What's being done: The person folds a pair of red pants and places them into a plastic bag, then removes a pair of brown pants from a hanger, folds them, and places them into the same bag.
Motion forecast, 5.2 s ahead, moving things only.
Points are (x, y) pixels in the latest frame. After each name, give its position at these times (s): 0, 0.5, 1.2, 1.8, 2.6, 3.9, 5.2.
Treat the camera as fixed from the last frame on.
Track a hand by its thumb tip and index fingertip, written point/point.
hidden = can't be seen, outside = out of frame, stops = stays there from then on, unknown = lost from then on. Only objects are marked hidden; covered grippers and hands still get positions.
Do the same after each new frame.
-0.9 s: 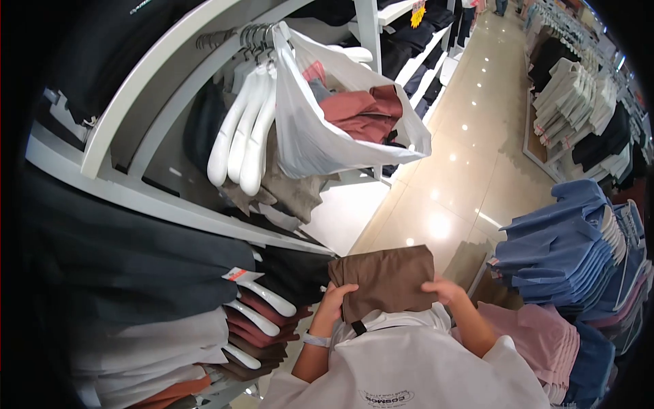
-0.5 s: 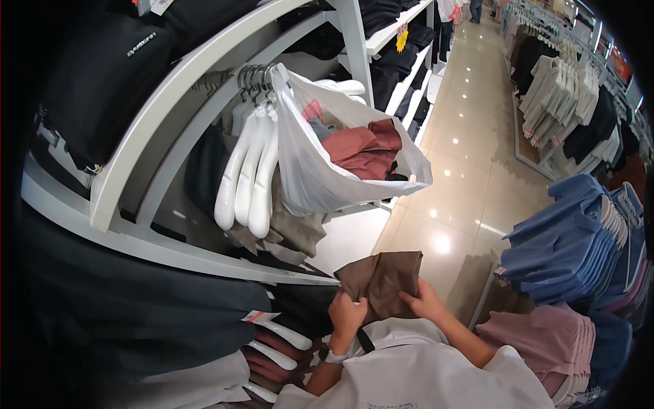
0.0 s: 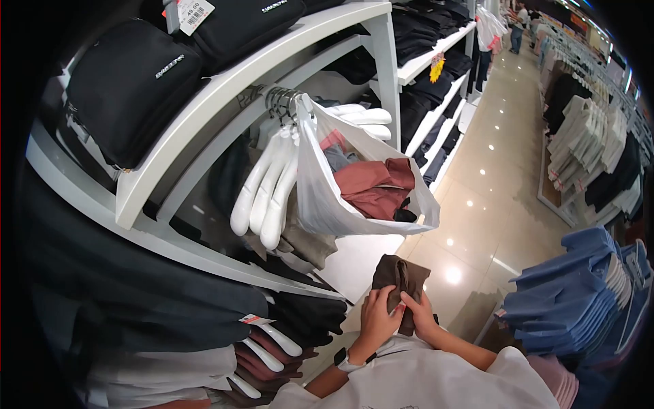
brown pants: (401, 286) (388, 291) (408, 283) (425, 276) (350, 152) (348, 186) (360, 182)
white plastic bag: (355, 186) (355, 186) (355, 186) (355, 186) (341, 200) (343, 192) (347, 194)
left hand: (402, 307)/(388, 285) (378, 302)/(363, 290) (417, 306)/(406, 287) (421, 297)/(410, 284) (331, 198)/(339, 218) (334, 197)/(338, 223) (335, 196)/(334, 207)
right hand: (403, 295)/(403, 283) (400, 290)/(398, 277) (413, 284)/(408, 282) (427, 284)/(429, 268) (371, 177)/(371, 137) (324, 152)/(324, 142) (400, 169)/(416, 181)

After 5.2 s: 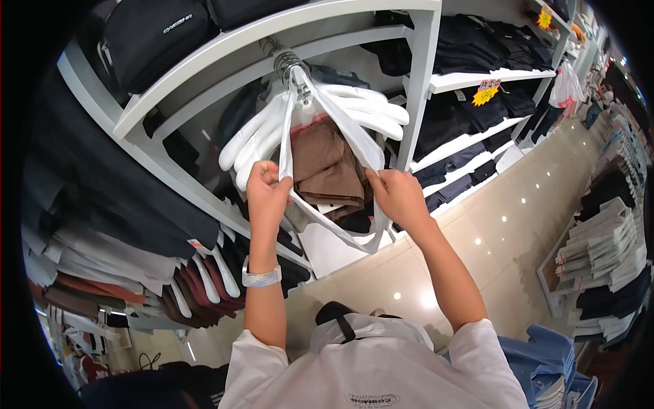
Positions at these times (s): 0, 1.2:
right hand: (369, 172)/(385, 191) (393, 170)/(411, 183)

